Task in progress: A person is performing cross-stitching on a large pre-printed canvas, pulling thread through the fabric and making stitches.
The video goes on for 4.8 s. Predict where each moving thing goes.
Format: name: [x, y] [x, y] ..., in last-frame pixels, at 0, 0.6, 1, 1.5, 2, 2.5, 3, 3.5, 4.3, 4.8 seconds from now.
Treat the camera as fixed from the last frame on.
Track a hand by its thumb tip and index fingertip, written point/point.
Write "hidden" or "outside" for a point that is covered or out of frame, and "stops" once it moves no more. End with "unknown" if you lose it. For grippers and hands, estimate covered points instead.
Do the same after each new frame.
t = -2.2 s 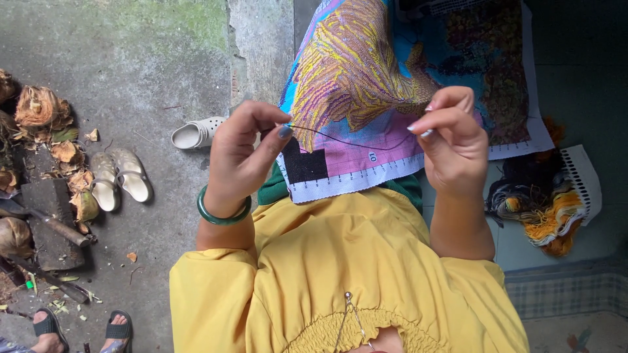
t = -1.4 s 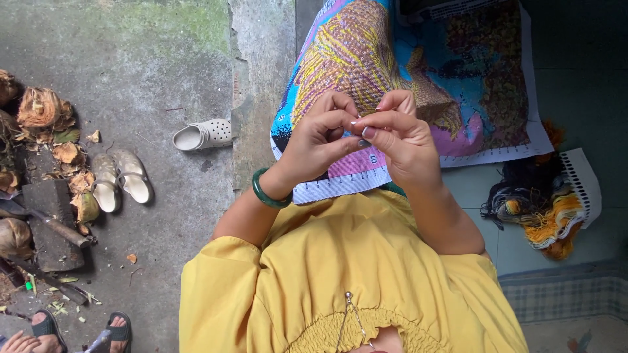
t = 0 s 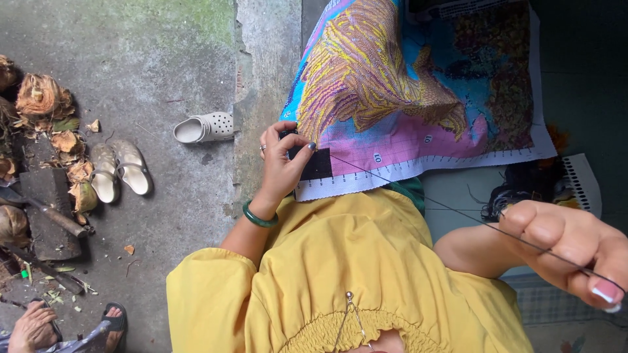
needle with black thread: [461, 213] [285, 153] [208, 183] [157, 217] [341, 149] [376, 161] [457, 169] [459, 159] [352, 173] [354, 168]
left hand: [310, 146]/[310, 146] [279, 150]/[282, 153] [151, 213]/[154, 193] [36, 273]/[49, 255] [333, 153]/[336, 148] [351, 163]/[349, 164] [277, 136]/[268, 117] [336, 165]/[334, 143] [349, 157]/[348, 150] [349, 157]/[347, 150]
right hand: [606, 298]/[597, 289] [495, 152]/[474, 148] [493, 137]/[477, 141] [450, 137]/[443, 141] [364, 154]/[360, 132] [459, 153]/[442, 155] [594, 194]/[571, 190] [544, 151]/[558, 143] [355, 177]/[353, 169] [355, 173]/[354, 167]

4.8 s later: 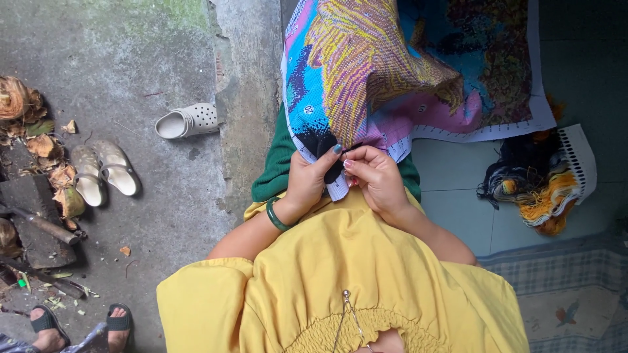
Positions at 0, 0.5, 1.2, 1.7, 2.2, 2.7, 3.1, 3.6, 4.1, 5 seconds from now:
needle with black thread: [344, 157] [348, 155] [347, 153] [347, 153] [353, 153] [465, 166] [437, 152] [350, 161] [353, 160] [352, 155]
left hand: [338, 147]/[335, 139] [345, 149]/[341, 142] [342, 143]/[337, 135] [344, 142]/[339, 137] [348, 149]/[349, 146] [340, 146]/[339, 125] [340, 145]/[338, 125] [343, 148]/[339, 138] [347, 150]/[342, 140] [345, 146]/[339, 135]
right hand: [346, 163]/[345, 156] [347, 162]/[347, 155] [346, 156]/[348, 155] [348, 156]/[350, 156] [352, 156]/[356, 150] [627, 171]/[607, 190] [503, 150]/[510, 148] [352, 167]/[350, 160] [353, 168]/[351, 162] [348, 161]/[351, 162]

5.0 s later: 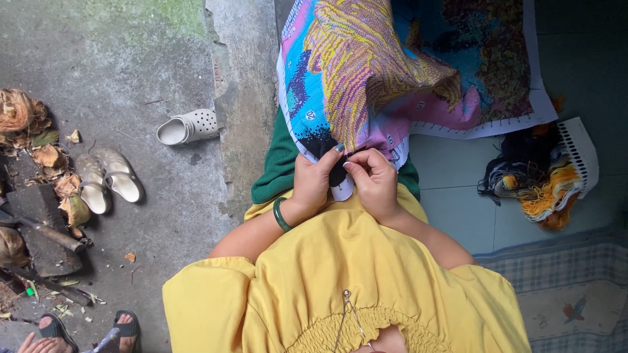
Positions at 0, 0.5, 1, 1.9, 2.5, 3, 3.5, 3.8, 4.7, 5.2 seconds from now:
needle with black thread: [348, 155] [351, 155] [431, 163] [350, 163] [352, 162] [351, 158] [355, 154] [355, 155] [473, 157] [391, 151]
left hand: [341, 146]/[335, 136] [343, 146]/[343, 136] [339, 152]/[339, 133] [340, 149]/[335, 140] [345, 152]/[340, 141] [347, 148]/[341, 137] [347, 146]/[339, 136] [345, 156]/[344, 146] [323, 144]/[318, 123] [330, 147]/[326, 132]
right hand: [345, 161]/[347, 161] [352, 154]/[363, 138] [532, 167]/[531, 176] [351, 172]/[350, 165] [352, 168]/[352, 164] [350, 165]/[350, 161] [351, 160]/[354, 159] [352, 155]/[356, 147] outside/[626, 182] [422, 156]/[425, 152]

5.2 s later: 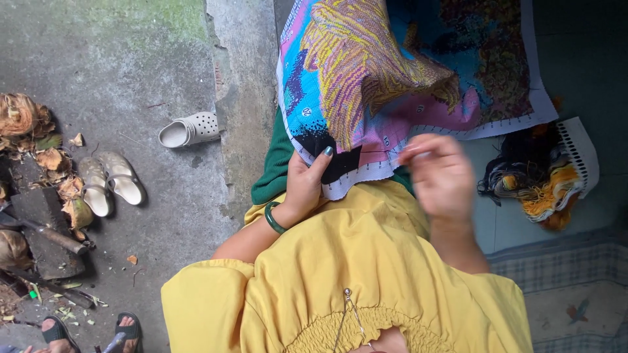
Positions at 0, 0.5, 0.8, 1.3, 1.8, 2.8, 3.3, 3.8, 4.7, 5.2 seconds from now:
needle with black thread: [388, 152] [340, 162] [343, 162] [345, 161] [346, 157] [354, 156] [480, 168] [436, 154] [351, 164] [351, 161]
left hand: [328, 148]/[324, 134] [329, 151]/[322, 144] [332, 153]/[325, 146] [336, 154]/[331, 147] [340, 146]/[334, 137] [344, 162]/[343, 152] [338, 155]/[338, 135] [340, 156]/[338, 137] [345, 157]/[339, 146] [349, 151]/[343, 142]
right hand: [418, 157]/[421, 152] [342, 166]/[339, 160] [344, 167]/[342, 160] [346, 167]/[345, 161] [343, 161]/[345, 159] [353, 157]/[357, 150] outside/[619, 214] [501, 155]/[506, 151] [351, 169]/[351, 164] [350, 168]/[353, 165]

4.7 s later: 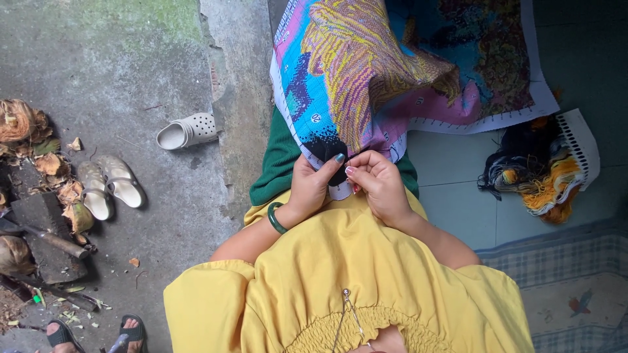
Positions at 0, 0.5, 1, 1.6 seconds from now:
needle with black thread: [348, 163] [348, 159] [351, 155] [393, 166]
right hand: [349, 168]/[348, 163] [347, 166]/[350, 163] [350, 160]/[358, 156] [476, 155]/[476, 162]

